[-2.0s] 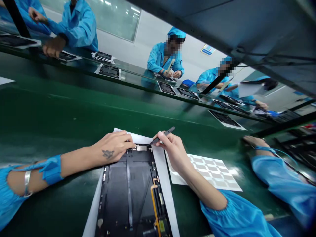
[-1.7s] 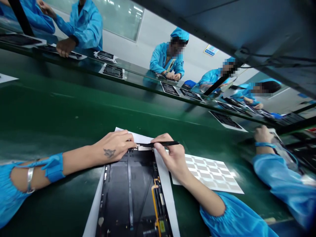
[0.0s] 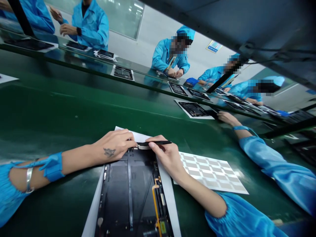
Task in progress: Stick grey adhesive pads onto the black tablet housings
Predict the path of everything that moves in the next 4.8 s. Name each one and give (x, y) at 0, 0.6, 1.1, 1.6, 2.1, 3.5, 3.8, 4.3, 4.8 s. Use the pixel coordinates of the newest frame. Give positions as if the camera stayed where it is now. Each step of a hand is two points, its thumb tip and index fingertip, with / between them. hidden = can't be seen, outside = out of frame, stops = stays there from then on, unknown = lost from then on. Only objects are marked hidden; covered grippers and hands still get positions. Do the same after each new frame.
black tweezers: (156, 143) (157, 144) (169, 138) (168, 138) (168, 139) (141, 147) (145, 147) (154, 159) (159, 147)
right hand: (149, 142)/(145, 144) (153, 141)/(148, 145) (165, 134)/(160, 141) (164, 135)/(160, 141) (164, 135)/(160, 143) (143, 147)/(141, 150) (150, 148)/(149, 151) (153, 158)/(144, 153) (153, 148)/(149, 152)

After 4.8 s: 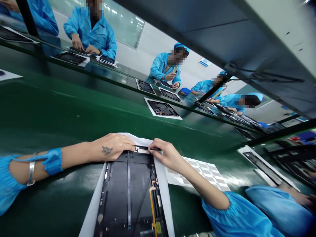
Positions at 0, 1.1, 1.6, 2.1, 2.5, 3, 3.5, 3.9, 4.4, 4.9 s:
black tweezers: (156, 149) (185, 143) (179, 154) (188, 140) (213, 131) (186, 153) (185, 160) (183, 161) (203, 155) (157, 135)
black tablet housing on white sheet: (131, 194) (113, 94) (91, 83) (83, 82) stops
black tablet housing on white sheet: (162, 109) (162, 109) (162, 109) (158, 102) (164, 123) (133, 186) (131, 194) stops
grey adhesive pad: hidden hidden hidden hidden hidden hidden hidden hidden (176, 159) (146, 149)
left hand: (125, 147)/(134, 152) (93, 72)/(91, 77) (122, 97)/(131, 98) (136, 99)/(137, 101) (133, 121)/(141, 122) outside/(162, 232) (158, 183)/(172, 179) (161, 181)/(172, 181) (159, 182)/(171, 181) (128, 145)/(131, 148)
right hand: (150, 150)/(147, 153) (179, 134)/(171, 138) (174, 144)/(167, 148) (183, 134)/(170, 130) (222, 121)/(195, 122) (188, 150)/(178, 151) (182, 158)/(177, 162) (181, 158)/(177, 165) (202, 151)/(194, 156) (153, 131)/(152, 141)

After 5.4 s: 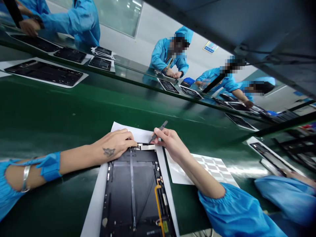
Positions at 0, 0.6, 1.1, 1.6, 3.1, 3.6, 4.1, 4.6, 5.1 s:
black tweezers: (158, 132) (158, 132) (158, 132) (157, 132) (158, 132) (155, 140) (153, 144) (155, 146) (169, 139)
right hand: (153, 128)/(156, 140) (152, 128)/(156, 141) (152, 128)/(157, 142) (152, 128)/(157, 141) (152, 129)/(154, 139) (149, 139)/(145, 144) (148, 144)/(144, 145) (148, 146)/(143, 146) (167, 135)/(162, 141)

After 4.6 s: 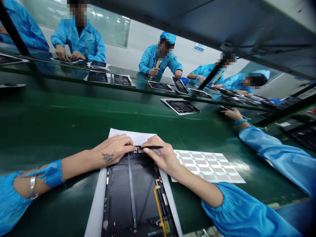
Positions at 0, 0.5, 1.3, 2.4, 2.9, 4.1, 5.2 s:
black tweezers: (151, 147) (165, 140) (167, 136) (152, 147) (160, 157) (166, 140) (175, 132)
black tablet housing on white sheet: (135, 194) (135, 194) (135, 194) (135, 194) (135, 194) (135, 194) (92, 87)
left hand: (126, 148)/(134, 151) (129, 149)/(139, 151) (131, 149)/(146, 150) (128, 149)/(135, 152) (129, 150)/(136, 153) (128, 146)/(136, 149) (92, 87)/(92, 81)
right hand: (144, 148)/(140, 149) (162, 136)/(159, 143) (163, 133)/(160, 140) (155, 148)/(153, 152) (156, 155)/(150, 156) (160, 140)/(153, 142) (171, 128)/(164, 128)

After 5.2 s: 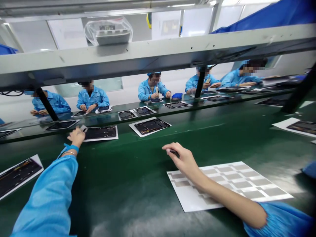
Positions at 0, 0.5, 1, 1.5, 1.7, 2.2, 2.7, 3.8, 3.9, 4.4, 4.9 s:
black tweezers: (173, 152) (173, 152) (195, 133) (191, 170) (191, 171) (187, 168) (191, 161) (155, 162) stops
black tablet housing on white sheet: (99, 132) (87, 139) stops
black tablet housing on white sheet: (150, 126) (149, 126) (145, 144) (151, 207) outside stops
grey adhesive pad: hidden hidden hidden hidden hidden hidden (175, 175) (150, 178) stops
left hand: (100, 131)/(100, 127) (137, 131)/(138, 132) (134, 152)/(132, 155) unknown
right hand: (168, 150)/(162, 151) (166, 149)/(161, 147) (190, 127)/(180, 135) (186, 167)/(187, 170) (185, 170)/(187, 173) (180, 167)/(185, 174) (184, 160)/(186, 165) (148, 161)/(154, 168) stops

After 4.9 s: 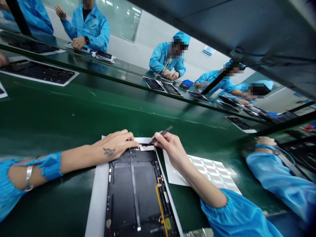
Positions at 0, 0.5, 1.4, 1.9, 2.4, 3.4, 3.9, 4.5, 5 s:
black tweezers: (160, 136) (161, 137) (154, 144) (155, 146) (168, 138) (168, 138) (172, 134) (139, 149) (154, 147)
left hand: (127, 144)/(138, 147) (126, 143)/(138, 147) (126, 144)/(137, 148) (126, 145)/(136, 148) (130, 145)/(138, 149) (131, 147)/(141, 149) (136, 147)/(149, 148) (127, 148)/(136, 152) (128, 150)/(138, 151)
right hand: (155, 133)/(154, 141) (155, 133)/(155, 143) (147, 144)/(144, 146) (148, 146)/(144, 147) (164, 133)/(161, 138) (161, 136)/(159, 143) (162, 134)/(157, 138) (142, 148)/(140, 151) (155, 146)/(150, 150)

